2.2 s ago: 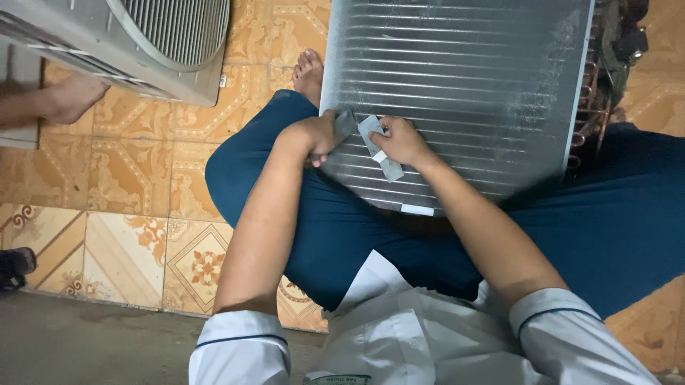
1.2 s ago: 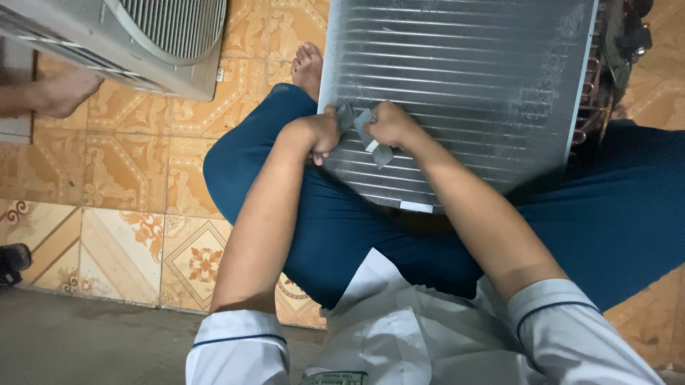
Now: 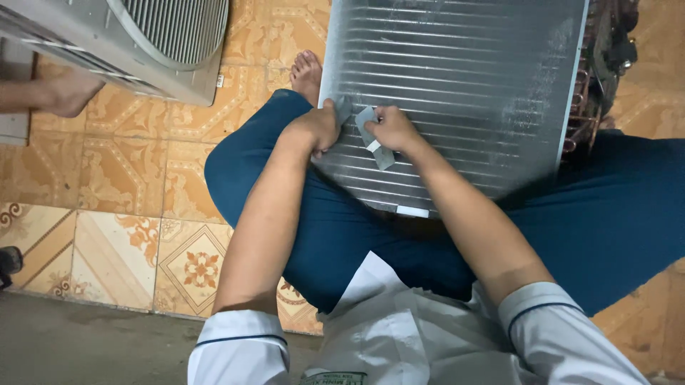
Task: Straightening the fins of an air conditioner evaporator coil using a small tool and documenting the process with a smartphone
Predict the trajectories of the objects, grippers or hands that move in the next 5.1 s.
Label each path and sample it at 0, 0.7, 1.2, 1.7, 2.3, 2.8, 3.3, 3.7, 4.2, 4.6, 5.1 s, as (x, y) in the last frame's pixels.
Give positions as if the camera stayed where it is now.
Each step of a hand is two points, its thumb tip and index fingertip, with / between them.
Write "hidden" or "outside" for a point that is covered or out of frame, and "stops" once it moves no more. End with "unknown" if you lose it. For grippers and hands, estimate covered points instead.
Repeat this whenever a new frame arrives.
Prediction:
small gray metal blade: (341, 112) (347, 110) (346, 110) (344, 110) (348, 99) (344, 101) (347, 102) (347, 99) (345, 89) (348, 91) (364, 98)
gray metal blade with white band: (375, 139) (378, 133) (373, 133) (373, 134) (389, 125) (380, 130) (380, 126) (394, 104) (418, 96) (415, 98) (411, 97)
left hand: (325, 128)/(324, 112) (331, 130)/(330, 120) (332, 132)/(329, 119) (328, 137)/(327, 116) (337, 125)/(333, 106) (330, 124)/(328, 102) (338, 126)/(338, 111) (336, 125)/(336, 108) (339, 110)/(329, 92) (341, 113)/(334, 92) (353, 119)/(351, 99)
right hand: (367, 125)/(370, 130) (369, 119)/(372, 123) (366, 119)/(371, 125) (367, 122)/(370, 122) (381, 108)/(382, 109) (372, 116)/(383, 104) (380, 116)/(381, 101) (405, 104)/(394, 93) (392, 93)/(405, 89) (398, 103)/(397, 99) (401, 97)/(400, 78)

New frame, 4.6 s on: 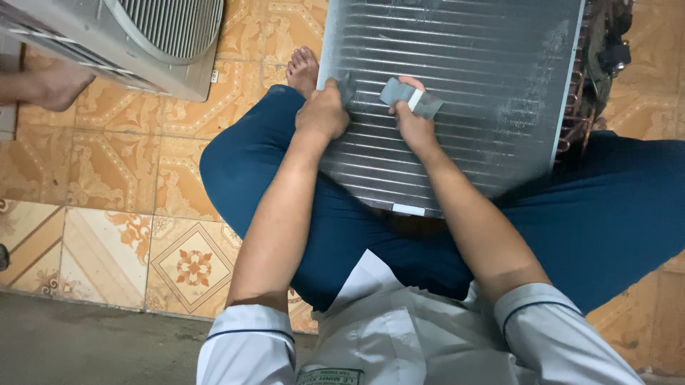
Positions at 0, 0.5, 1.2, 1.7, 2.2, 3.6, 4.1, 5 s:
small gray metal blade: (346, 90) (362, 98) (362, 97) (333, 98) (337, 99) (345, 94) (345, 97) (335, 106)
gray metal blade with white band: (412, 98) (409, 97) (404, 101) (404, 102) (383, 105) (382, 102) (378, 103) (375, 111)
left hand: (339, 112)/(332, 91) (351, 119)/(349, 98) (349, 119)/(346, 100) (329, 122)/(319, 101) (331, 123)/(330, 100) (332, 122)/(332, 96) (335, 125)/(332, 97) (324, 129)/(322, 105)
right hand: (395, 103)/(394, 99) (398, 97)/(398, 78) (389, 107)/(393, 81) (386, 110)/(395, 78) (366, 116)/(372, 81) (361, 113)/(369, 80) (359, 116)/(367, 81) (353, 126)/(360, 90)

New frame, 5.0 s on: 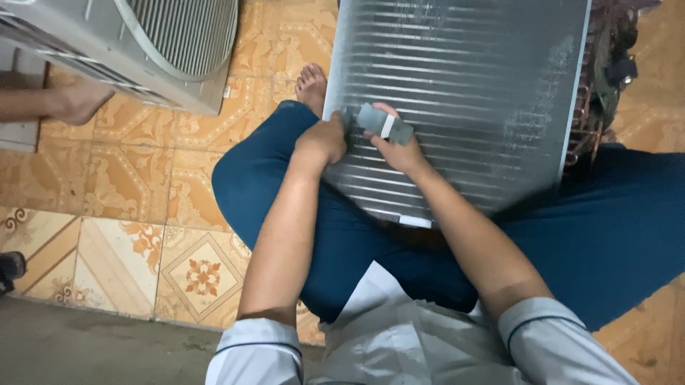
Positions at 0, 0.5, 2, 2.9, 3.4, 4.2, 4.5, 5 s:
small gray metal blade: (346, 120) (348, 123) (332, 98) (340, 116) (350, 119) stops
gray metal blade with white band: (385, 125) (383, 131) (386, 135) (389, 137) (404, 123) (390, 133) stops
left hand: (334, 142)/(333, 118) (333, 148)/(332, 120) (327, 126)/(328, 94) (332, 140)/(331, 111) (340, 140)/(338, 113) stops
right hand: (363, 139)/(370, 105) (366, 144)/(371, 112) (371, 153)/(374, 123) (372, 150)/(379, 119) (382, 129)/(397, 99) (377, 140)/(386, 109) stops

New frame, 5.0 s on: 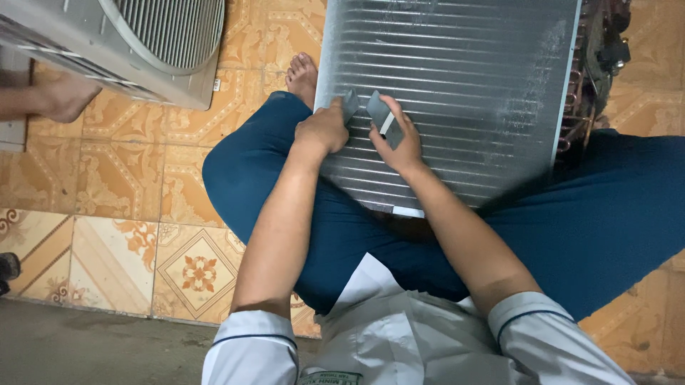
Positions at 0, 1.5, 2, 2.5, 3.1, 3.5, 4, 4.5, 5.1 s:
gray metal blade with white band: (385, 120) (388, 113) (390, 111) (399, 104) (391, 109) (392, 108) (397, 105) (390, 109) (391, 111)
right hand: (373, 130)/(381, 97) (370, 122)/(382, 91) (368, 120)/(380, 88) (376, 112)/(391, 86) (374, 118)/(384, 87) (373, 117)/(383, 88) (375, 115)/(388, 86) (374, 116)/(383, 86) (369, 120)/(382, 89)

